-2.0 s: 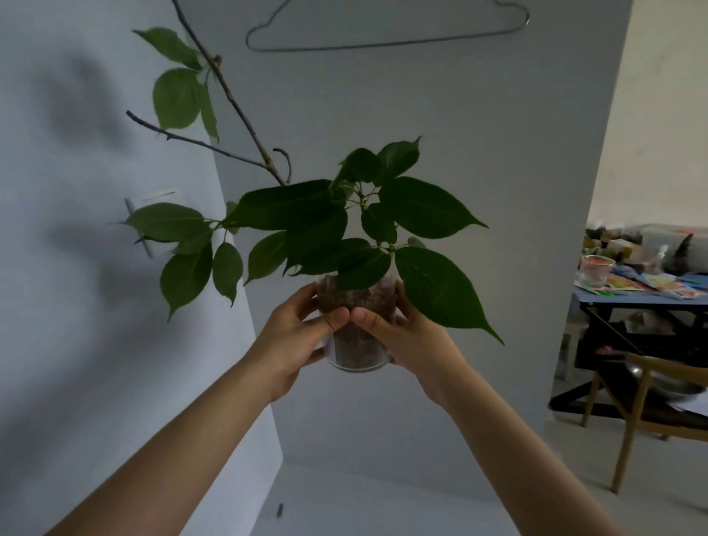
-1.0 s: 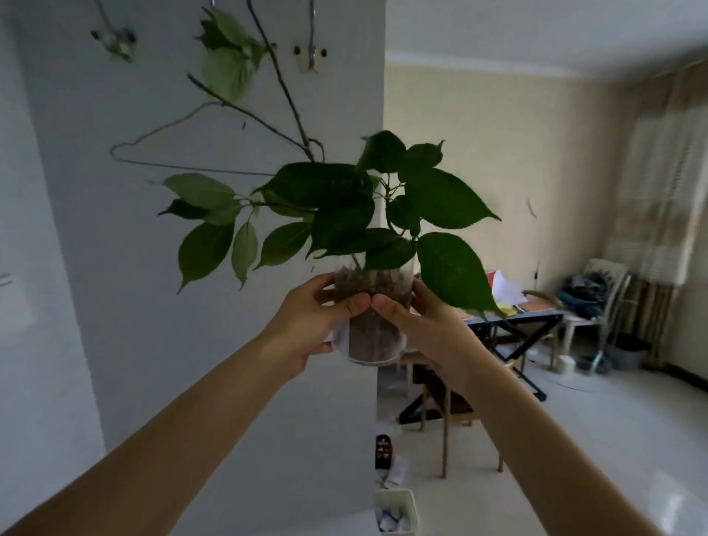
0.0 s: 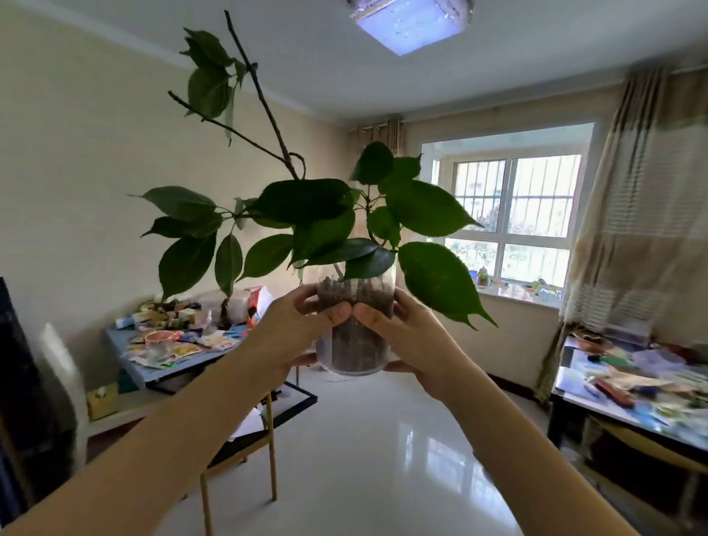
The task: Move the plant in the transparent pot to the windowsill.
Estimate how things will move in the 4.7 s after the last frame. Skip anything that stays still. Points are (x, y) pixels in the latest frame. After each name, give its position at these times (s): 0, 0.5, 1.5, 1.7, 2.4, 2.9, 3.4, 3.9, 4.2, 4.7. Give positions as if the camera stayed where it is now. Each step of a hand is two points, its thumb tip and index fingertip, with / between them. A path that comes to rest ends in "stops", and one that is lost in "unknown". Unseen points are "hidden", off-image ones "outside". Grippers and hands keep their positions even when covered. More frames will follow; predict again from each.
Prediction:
leafy plant in transparent pot: (355, 319) (392, 290) (467, 263) (458, 253) (465, 245) (452, 241) (448, 238) (452, 233) (449, 233) (445, 230)
left hand: (344, 301)/(334, 283) (386, 274)/(384, 265) (463, 252)/(460, 247) (455, 245)/(453, 239) (463, 239)/(461, 235) (450, 235)/(449, 232) (446, 233)/(446, 230) (451, 229)/(450, 226) (448, 230)/(447, 227) (444, 227)/(444, 225)
right hand: (353, 304)/(364, 291) (390, 275)/(401, 269) (467, 252)/(474, 249) (457, 245)/(464, 242) (466, 238)/(470, 236) (452, 235)/(455, 233) (448, 233)/(451, 231) (452, 229)/(455, 228) (449, 229)/(451, 228) (445, 227)/(447, 226)

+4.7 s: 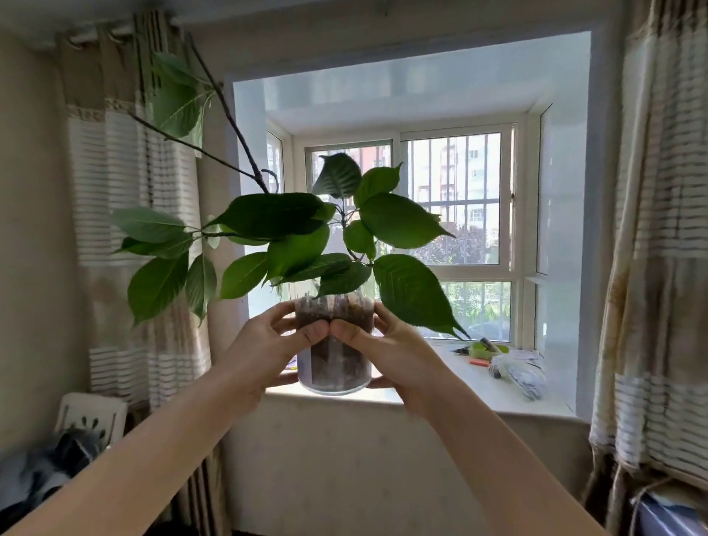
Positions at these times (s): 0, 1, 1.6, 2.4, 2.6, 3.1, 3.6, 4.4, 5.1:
leafy plant in transparent pot: (334, 339) (342, 290) (352, 280) (350, 276) (348, 276) (355, 275) (358, 282) (353, 324) (356, 354)
left hand: (323, 320)/(315, 301) (339, 284)/(336, 275) (350, 274)/(348, 269) (348, 271)/(348, 268) (345, 272)/(346, 270) (354, 272)/(352, 269) (356, 279)/(355, 275) (353, 322)/(352, 317) (355, 352)/(354, 345)
right hand: (329, 323)/(339, 311) (341, 282)/(344, 278) (350, 275)/(354, 273) (347, 270)/(351, 269) (347, 274)/(349, 269) (353, 271)/(356, 269) (356, 277)/(359, 274) (352, 320)/(355, 316) (355, 351)/(358, 346)

